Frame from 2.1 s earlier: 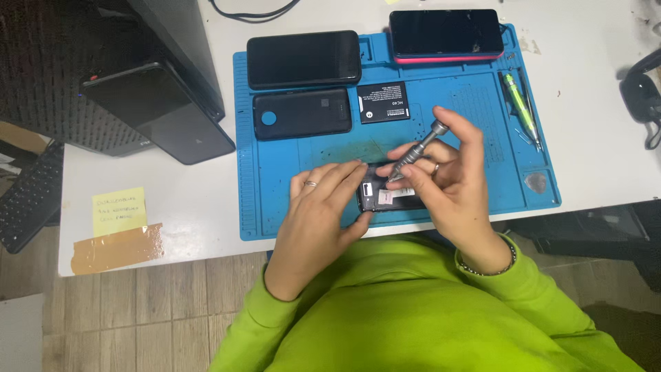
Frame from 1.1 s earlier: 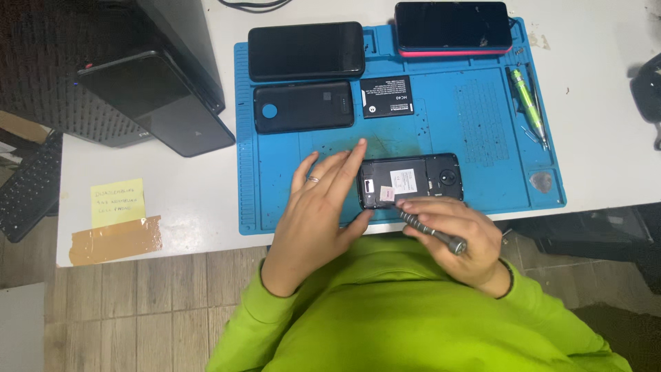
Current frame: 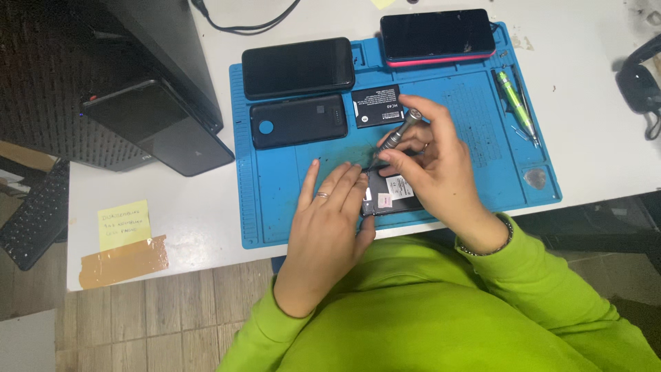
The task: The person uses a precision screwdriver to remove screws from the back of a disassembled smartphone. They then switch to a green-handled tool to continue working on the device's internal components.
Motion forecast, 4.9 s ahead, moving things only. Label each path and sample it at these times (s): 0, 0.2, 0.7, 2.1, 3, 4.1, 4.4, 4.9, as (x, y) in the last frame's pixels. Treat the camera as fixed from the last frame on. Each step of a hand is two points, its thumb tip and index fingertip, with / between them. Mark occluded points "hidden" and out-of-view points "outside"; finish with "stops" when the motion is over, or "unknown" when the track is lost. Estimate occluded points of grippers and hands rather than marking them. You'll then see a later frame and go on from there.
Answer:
silver precision screwdriver: (393, 139) (395, 139) (397, 142) (400, 149) (393, 145) (370, 148) (373, 143) (377, 145)
right hand: (383, 154)/(401, 101) (383, 155)/(401, 102) (385, 158)/(399, 137) (386, 163)/(397, 146) (381, 161)/(399, 110) (367, 167)/(371, 113) (372, 158)/(378, 107) (369, 162)/(379, 110)

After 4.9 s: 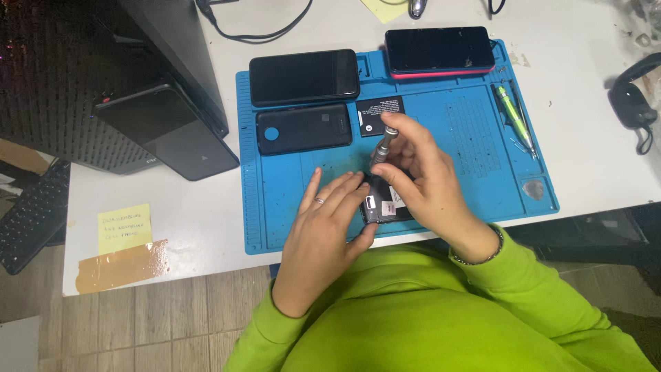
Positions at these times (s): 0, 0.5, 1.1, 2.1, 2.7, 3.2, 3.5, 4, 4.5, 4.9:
silver precision screwdriver: (382, 152) (377, 153) (381, 153) (379, 151) (381, 149) (383, 152) (385, 151) (384, 150) (381, 151) (425, 141)
left hand: (374, 224)/(369, 187) (376, 224)/(369, 188) (376, 224)/(371, 187) (375, 223)/(371, 188) (376, 224)/(370, 189) (376, 223)/(370, 190) (375, 224)/(370, 189) (375, 224)/(371, 189) (375, 223)/(371, 190) (375, 205)/(373, 181)
right hand: (374, 168)/(385, 118) (378, 167)/(379, 119) (380, 168)/(381, 120) (376, 169)/(382, 115) (377, 167)/(386, 117) (382, 168)/(387, 118) (386, 165)/(389, 118) (380, 170)/(390, 116) (375, 173)/(388, 116) (414, 158)/(449, 107)

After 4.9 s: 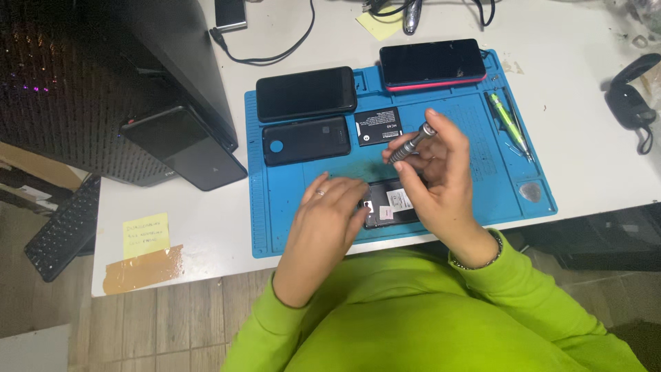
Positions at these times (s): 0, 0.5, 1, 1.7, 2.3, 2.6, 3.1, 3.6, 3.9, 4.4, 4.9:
silver precision screwdriver: (408, 148) (420, 149) (421, 149) (421, 149) (420, 149) (406, 149) (383, 156) (379, 157) (374, 163) stops
left hand: (369, 210)/(367, 187) (362, 183)/(367, 187) (364, 186)/(368, 188) (366, 191)/(368, 190) (361, 189)/(365, 186) (361, 200)/(361, 186) (380, 228)/(359, 186) stops
right hand: (400, 163)/(427, 116) (408, 165)/(446, 112) (406, 166)/(447, 113) (407, 164)/(450, 112) (406, 165)/(449, 113) (397, 169)/(430, 115) (379, 173)/(396, 120) (378, 174)/(388, 123) (380, 176)/(377, 128) (380, 170)/(373, 122) (366, 180)/(372, 124)

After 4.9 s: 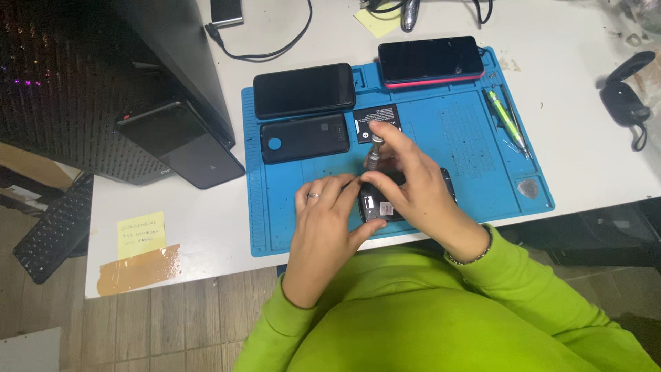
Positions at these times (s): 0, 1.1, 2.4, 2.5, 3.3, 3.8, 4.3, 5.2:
right hand: (368, 176)/(374, 119) (386, 166)/(382, 118) (373, 171)/(374, 122) (376, 168)/(372, 120) (374, 173)/(376, 124) (372, 172)/(372, 123) (379, 169)/(374, 123) (382, 168)/(386, 117)

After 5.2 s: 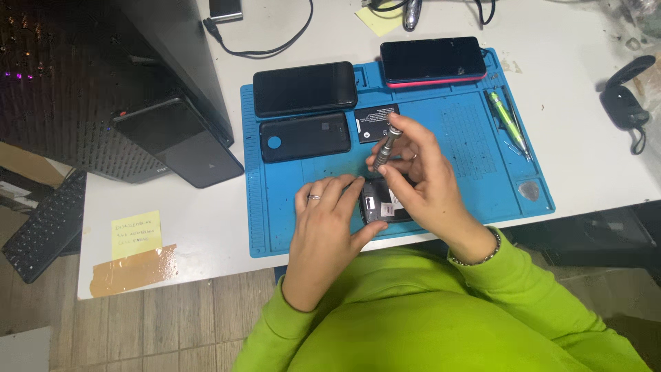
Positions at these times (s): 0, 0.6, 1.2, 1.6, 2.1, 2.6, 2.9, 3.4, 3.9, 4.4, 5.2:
silver precision screwdriver: (384, 152) (429, 142) (439, 141) (439, 142) (474, 131) (486, 150) (538, 136) (514, 141) (509, 142) (503, 144) (529, 127)
left hand: (382, 227)/(362, 184) (375, 237)/(369, 167) (381, 228)/(371, 201) (380, 223)/(369, 202) (381, 222)/(371, 195) (383, 227)/(375, 187) (385, 230)/(378, 186) (384, 229)/(378, 182) (374, 229)/(364, 174) (371, 224)/(367, 177) (382, 226)/(375, 178)
right hand: (385, 169)/(391, 117) (416, 156)/(464, 106) (424, 154)/(473, 108) (425, 155)/(474, 109) (465, 149)/(513, 102) (487, 169)/(497, 139) (535, 158)/(549, 130) (516, 159)/(527, 132) (511, 155)/(527, 125) (502, 156)/(513, 133) (532, 144)/(548, 116)

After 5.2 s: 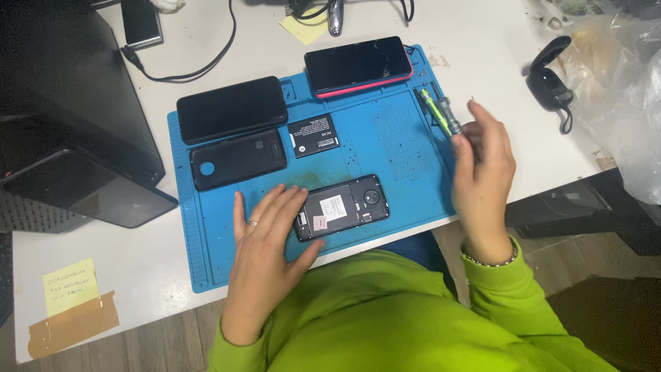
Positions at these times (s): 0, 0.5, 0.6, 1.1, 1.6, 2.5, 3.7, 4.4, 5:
silver precision screwdriver: (452, 122) (413, 138) (392, 144) (370, 154) (364, 154) (349, 163) (350, 160) (356, 158) (349, 163)
left hand: (322, 241)/(306, 193) (355, 229)/(343, 192) (353, 230)/(341, 193) (348, 234)/(336, 201) stops
right hand: (458, 138)/(467, 108) (405, 148)/(440, 104) (384, 159)/(414, 115) (361, 170)/(386, 129) (357, 170)/(379, 131) (357, 175)/(357, 141) (349, 173)/(357, 136) (356, 174)/(368, 132) (351, 178)/(355, 138)

